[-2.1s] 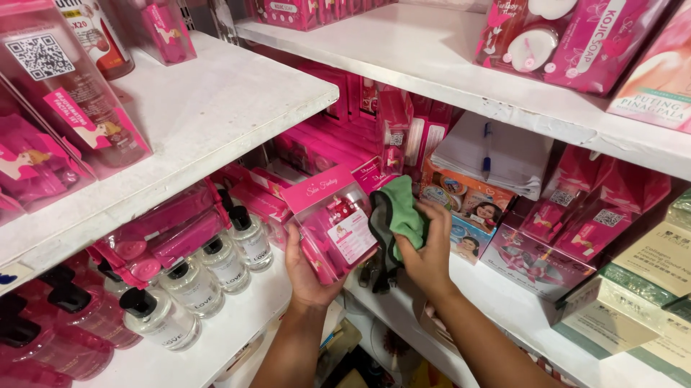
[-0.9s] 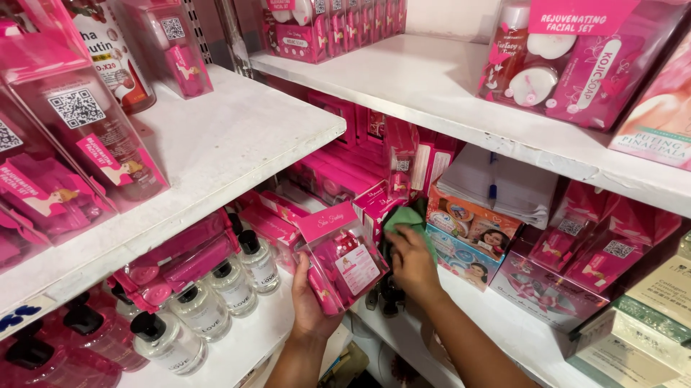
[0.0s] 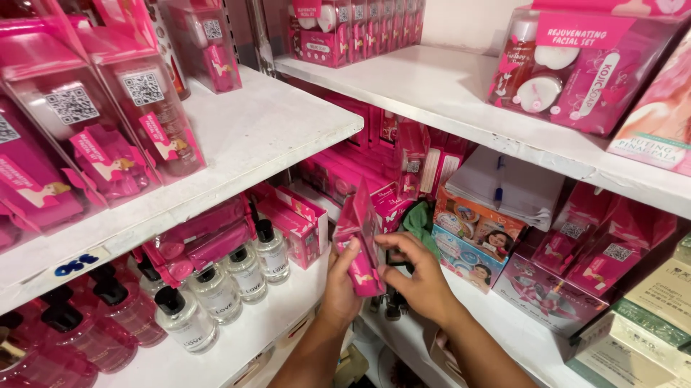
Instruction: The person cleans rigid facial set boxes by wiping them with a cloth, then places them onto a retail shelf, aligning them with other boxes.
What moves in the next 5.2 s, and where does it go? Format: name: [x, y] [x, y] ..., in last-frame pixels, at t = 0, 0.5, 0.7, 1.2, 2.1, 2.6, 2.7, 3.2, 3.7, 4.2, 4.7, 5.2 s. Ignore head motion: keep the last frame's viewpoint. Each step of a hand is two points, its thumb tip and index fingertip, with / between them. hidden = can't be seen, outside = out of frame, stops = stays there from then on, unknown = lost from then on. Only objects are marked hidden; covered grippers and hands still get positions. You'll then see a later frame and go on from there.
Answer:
pink facial set box: [360, 244] [383, 216] [394, 211] [446, 200] [472, 85] [435, 18] [434, 19] [432, 19] [427, 24] [450, 4] outside outside
left hand: [352, 240]/[361, 227] [387, 237]/[356, 198] [394, 235]/[362, 189] [433, 234]/[398, 182] [451, 142]/[411, 75] [413, 62]/[402, 38] [410, 63]/[403, 44] [411, 70]/[401, 32] [414, 73]/[416, 78] [404, 59]/[404, 53] [368, 22]/outside [373, 32]/outside
right hand: [384, 267]/[377, 241] [377, 274]/[401, 219] [385, 264]/[407, 220] [444, 254]/[464, 203] [456, 155]/[484, 99] [430, 66]/[457, 42] [429, 59]/[455, 38] [420, 64]/[451, 41] [418, 60]/[441, 50] [438, 20]/[440, 29] outside outside

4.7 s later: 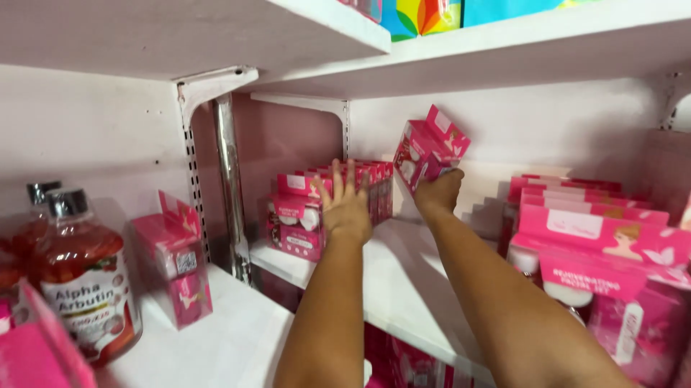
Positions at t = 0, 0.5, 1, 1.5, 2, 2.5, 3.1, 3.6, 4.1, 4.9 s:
pink facial set box: [430, 151] [421, 146] [418, 148] [413, 151] [405, 144] [386, 142] [378, 142] [373, 140] [373, 142] [385, 147]
left hand: [352, 214]/[364, 170] [357, 221]/[359, 178] [362, 225]/[368, 188] [361, 227]/[366, 191] [355, 227]/[362, 190] [353, 225]/[362, 191] [355, 227]/[363, 194] [353, 229]/[360, 197] [352, 228]/[357, 197] [349, 213]/[350, 179]
right hand: [424, 180]/[448, 175] [417, 176]/[438, 166] [418, 178]/[438, 166] [417, 172]/[440, 160] [416, 158]/[438, 142] [395, 163]/[402, 151] [389, 188]/[395, 164] [374, 183]/[387, 162] [377, 187]/[393, 170] [370, 178]/[392, 163]

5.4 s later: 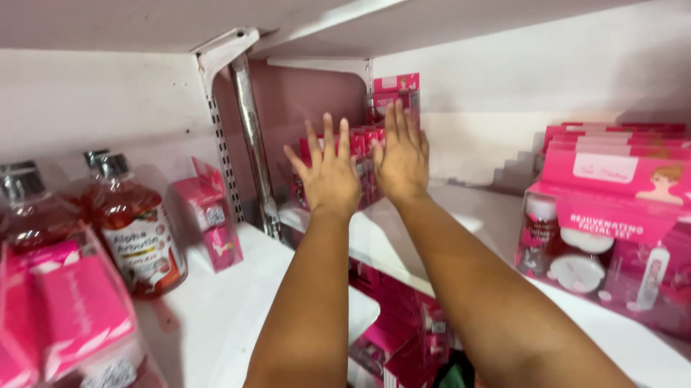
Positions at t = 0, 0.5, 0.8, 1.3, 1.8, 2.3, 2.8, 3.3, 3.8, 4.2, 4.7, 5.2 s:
pink facial set box: [209, 216] [209, 216] [209, 216] [209, 216] [209, 216] [209, 216] [194, 179] [254, 216] [402, 316] outside outside outside
left hand: [354, 158]/[344, 120] [360, 186]/[342, 131] [376, 200]/[337, 144] [309, 230]/[248, 167] [207, 248]/[163, 224] [206, 236]/[152, 216] [217, 232]/[152, 213] [235, 237]/[177, 221] [359, 339]/[283, 285] outside outside outside
right hand: [375, 142]/[393, 105] [383, 181]/[404, 132] [390, 205]/[400, 149] [328, 236]/[327, 173] [217, 249]/[190, 201] [193, 242]/[190, 184] [188, 214]/[211, 188] [282, 231]/[290, 178] [485, 331]/[497, 261] outside/[592, 380] outside outside

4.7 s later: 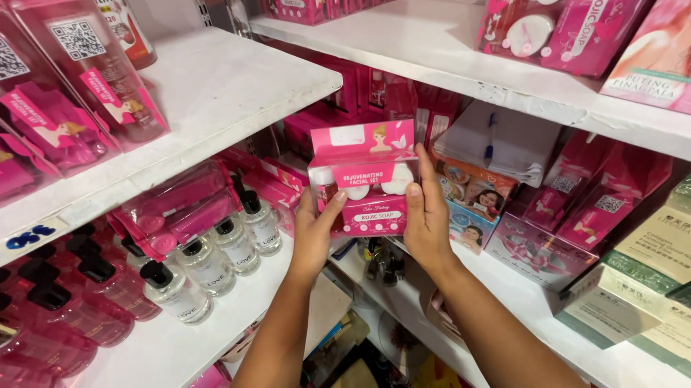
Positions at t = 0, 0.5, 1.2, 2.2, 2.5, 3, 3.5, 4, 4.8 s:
pink facial set box: [365, 181] [356, 205] [348, 241] [339, 244] [337, 236] [347, 214] [349, 260] [352, 242] [377, 217]
green cloth with black trim: hidden hidden [401, 193] [400, 221] [403, 225] [384, 235] [374, 226] [395, 227] [425, 257]
left hand: [340, 193]/[337, 178] [328, 204]/[335, 200] [324, 231]/[331, 231] [318, 235]/[324, 235] [316, 226]/[322, 221] [356, 232]/[352, 224] [371, 245]/[351, 228] [365, 246]/[352, 244] [347, 223]/[349, 222]
right hand: [413, 184]/[422, 148] [398, 197]/[400, 167] [388, 229]/[411, 177] [397, 268]/[389, 216] [408, 254]/[398, 221] [377, 300]/[359, 248] [384, 261]/[369, 213] [390, 271]/[384, 229] [413, 246]/[419, 222]

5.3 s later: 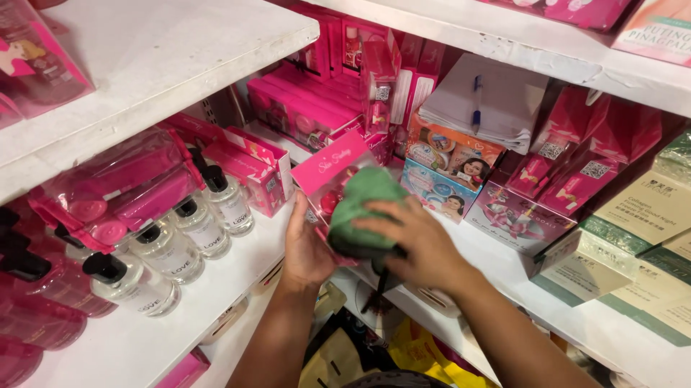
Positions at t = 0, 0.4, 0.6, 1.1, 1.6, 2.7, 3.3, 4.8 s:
pink facial set box: [335, 189] [340, 208] [344, 219] [337, 213] [326, 197] [315, 208] [313, 208] [356, 173]
green cloth with black trim: [366, 216] [351, 203] [379, 184] [374, 188] [392, 202] [384, 164] [382, 162] [400, 151]
left hand: [298, 192]/[339, 181] [308, 204]/[341, 194] [300, 205]/[338, 194] [291, 199]/[341, 194] [270, 197]/[331, 174] [263, 206]/[310, 189] [260, 204]/[303, 187] [327, 184]/[353, 165]
right hand: [387, 267]/[356, 230] [327, 242]/[325, 200] [360, 190]/[367, 165] [360, 219]/[350, 184] [384, 221]/[389, 188] [379, 194]/[387, 164] [365, 192]/[396, 151] [349, 229]/[373, 165]

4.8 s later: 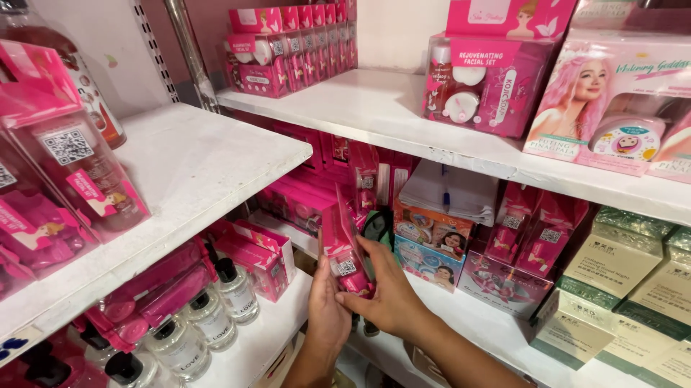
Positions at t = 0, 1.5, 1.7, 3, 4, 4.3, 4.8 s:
pink facial set box: [344, 246] outside outside outside outside outside outside
left hand: [319, 258]/[341, 237] outside outside [315, 42]/[305, 4] [312, 43]/[303, 9] stops
right hand: [342, 300]/[359, 237] [357, 32]/[407, 21] [364, 9]/[404, 11] [373, 15]/[391, 2] outside outside outside

